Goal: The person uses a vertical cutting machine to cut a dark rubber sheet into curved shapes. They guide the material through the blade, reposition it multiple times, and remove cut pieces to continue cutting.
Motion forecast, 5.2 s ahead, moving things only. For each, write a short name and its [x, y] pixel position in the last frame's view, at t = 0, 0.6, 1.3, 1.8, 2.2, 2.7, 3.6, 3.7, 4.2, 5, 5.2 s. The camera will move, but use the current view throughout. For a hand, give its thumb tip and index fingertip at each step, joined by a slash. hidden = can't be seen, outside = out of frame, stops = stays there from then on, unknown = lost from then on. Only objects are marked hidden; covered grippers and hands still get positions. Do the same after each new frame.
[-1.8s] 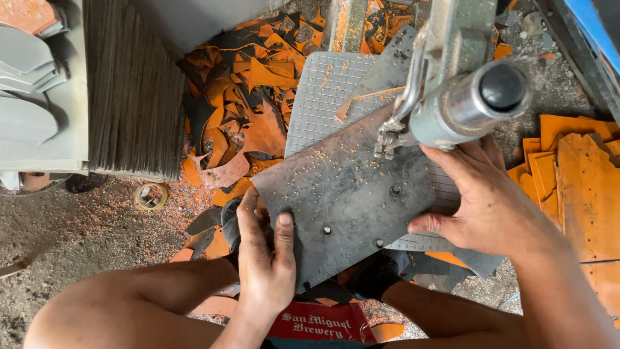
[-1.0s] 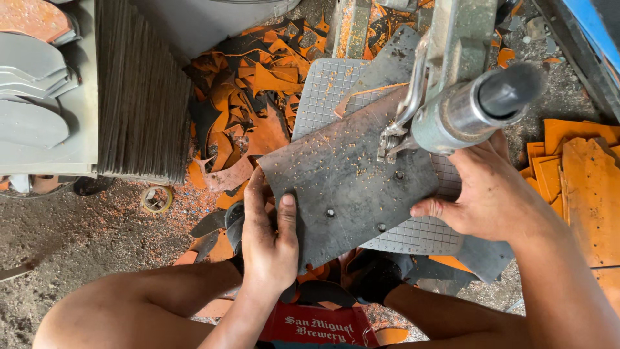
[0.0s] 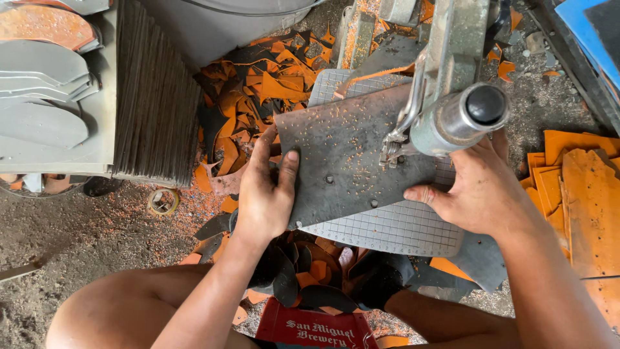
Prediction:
dark rubber sheet: [354, 155] [358, 139] [361, 125] [369, 116] [374, 114] [385, 110] [393, 88] [398, 76] [371, 69] [331, 181] [330, 181]
left hand: [294, 154]/[278, 125] [301, 128]/[295, 118] [311, 94]/[303, 93] [335, 83]/[307, 57] [355, 167]/[341, 126] [359, 152]/[353, 110] [371, 134]/[386, 92] [388, 118]/[403, 74] [349, 88]/[311, 16] [282, 243]/[266, 201] [273, 222]/[250, 203]
right hand: [406, 198]/[421, 136] [404, 192]/[427, 136] [402, 180]/[439, 123] [407, 190]/[458, 135] [425, 188]/[454, 140] [416, 184]/[464, 151] [410, 184]/[456, 170] [413, 167]/[458, 153] [407, 215]/[460, 171] [381, 250]/[388, 218] [380, 242]/[391, 217]

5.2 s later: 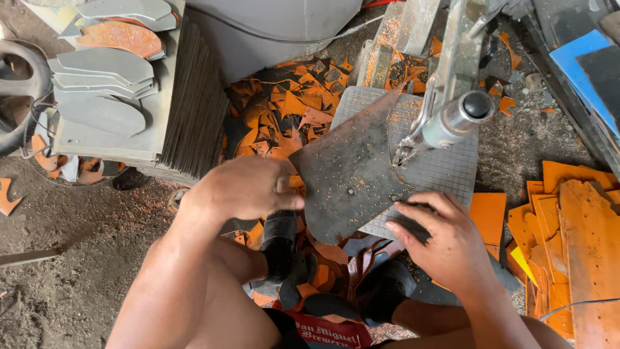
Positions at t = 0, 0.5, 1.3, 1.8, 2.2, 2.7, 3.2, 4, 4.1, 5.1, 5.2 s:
dark rubber sheet: [351, 174] [354, 175] [375, 192] [377, 185] [374, 178] [379, 163] [378, 159] [381, 150] [380, 149] [383, 136] [382, 135]
left hand: [300, 205]/[280, 190] [325, 197]/[304, 124] [407, 285]/[380, 191] [394, 269]/[381, 181] [379, 261]/[385, 175] [346, 236]/[375, 154] [356, 228]/[373, 149] [358, 216]/[376, 140] [358, 215]/[378, 140] [358, 197]/[384, 129] [359, 197]/[384, 128]
right hand: [390, 228]/[401, 208] [393, 224]/[399, 192] [444, 217]/[426, 203] [445, 207]/[430, 199] [441, 201]/[432, 187] [417, 205]/[429, 177] [419, 198]/[434, 178] [422, 185]/[438, 168] [421, 187]/[438, 167] [426, 164]/[438, 147] [425, 165]/[438, 146]

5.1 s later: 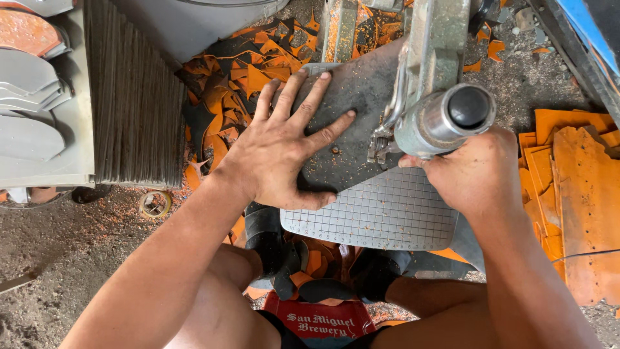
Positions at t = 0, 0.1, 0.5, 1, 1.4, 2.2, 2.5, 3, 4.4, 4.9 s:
dark rubber sheet: [351, 124] [350, 123] [351, 117] [348, 112] [340, 115] [326, 123] [325, 125] [318, 123] [336, 215] [371, 234]
left hand: [329, 201]/[352, 115] [331, 200]/[351, 113] [330, 192]/[351, 108] [332, 187]/[350, 100] [346, 192]/[335, 100] [364, 190]/[314, 114] [367, 189]/[310, 115] [376, 179]/[300, 119] [333, 283]/[313, 226] [319, 292]/[299, 233]
right hand: [405, 152]/[418, 131] [404, 154]/[418, 130] [402, 146]/[426, 127] [423, 131]/[437, 124] [422, 125]/[429, 115] [422, 118]/[420, 102] [409, 132]/[399, 116] [409, 117]/[397, 98] [400, 282]/[401, 230] [428, 252]/[436, 189]

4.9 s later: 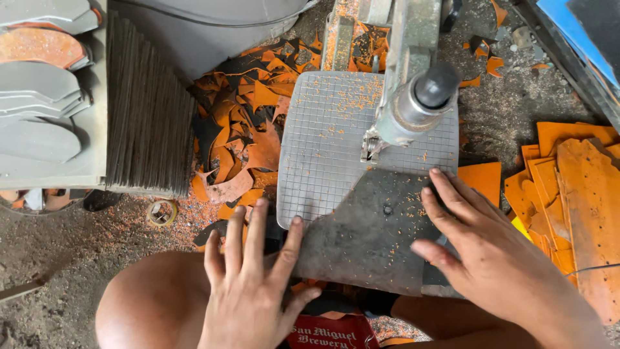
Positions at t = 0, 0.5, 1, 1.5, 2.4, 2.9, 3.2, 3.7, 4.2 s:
dark rubber sheet: [363, 233] [361, 230] [363, 225] [362, 222] [362, 219] [358, 211] [358, 202] [357, 191] [356, 179]
left hand: [311, 290]/[291, 228] [342, 298]/[318, 224] [343, 290]/[321, 216] [344, 289]/[320, 215] [341, 283]/[319, 210] [337, 271]/[313, 192] [336, 264]/[313, 184] [336, 251]/[313, 170] [337, 237]/[317, 156]
right hand: [422, 252]/[429, 190] [373, 294]/[389, 186] [372, 287]/[388, 183] [370, 286]/[387, 181] [369, 281]/[388, 179] [359, 275]/[389, 172] [358, 267]/[388, 168] [356, 254]/[390, 156] [358, 245]/[390, 147]

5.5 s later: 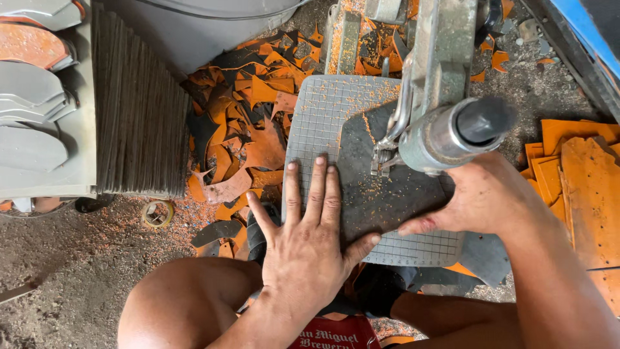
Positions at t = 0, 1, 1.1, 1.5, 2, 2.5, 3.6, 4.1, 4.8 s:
dark rubber sheet: [378, 174] [373, 169] [372, 167] [369, 162] [369, 149] [367, 139] [358, 118] [355, 128] [351, 132]
left hand: [378, 239]/[326, 169] [360, 242]/[325, 173] [362, 236]/[331, 172] [369, 227]/[340, 170] [373, 213]/[342, 157] [375, 201]/[344, 147] [383, 180]/[334, 134] [342, 236]/[327, 188] [343, 243]/[339, 215]
right hand: [408, 237]/[410, 156] [421, 212]/[420, 172] [424, 208]/[419, 174] [419, 197]/[425, 164] [418, 185]/[419, 161] [431, 163]/[421, 156] [447, 130]/[452, 125] [446, 147]/[447, 133] [397, 173]/[398, 144]

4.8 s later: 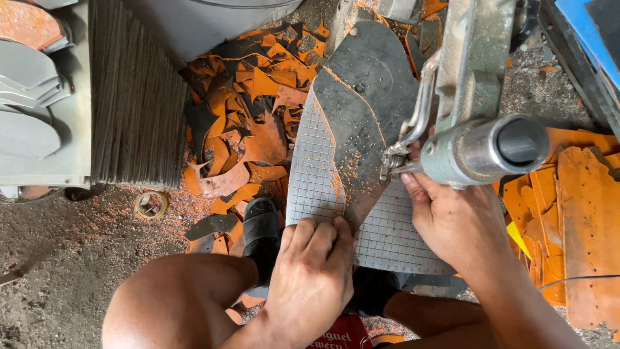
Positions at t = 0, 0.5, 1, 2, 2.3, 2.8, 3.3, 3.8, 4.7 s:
dark rubber sheet: [360, 136] [355, 135] [353, 136] [350, 168] [348, 184] [341, 206] [344, 196] [349, 185] [348, 174]
left hand: [346, 249]/[344, 220] [356, 253]/[348, 220] [370, 245]/[359, 220] [334, 209]/[324, 142] [324, 215]/[306, 175] [319, 236]/[304, 182] [323, 225]/[303, 161] [331, 217]/[322, 152] [328, 204]/[325, 146]
right hand: [405, 180]/[407, 150] [414, 173]/[410, 140] [415, 163]/[408, 132] [386, 224]/[400, 196] [400, 228]/[401, 202] [384, 258]/[395, 227] [403, 255]/[404, 220] [417, 226]/[407, 198] [413, 219]/[406, 192]

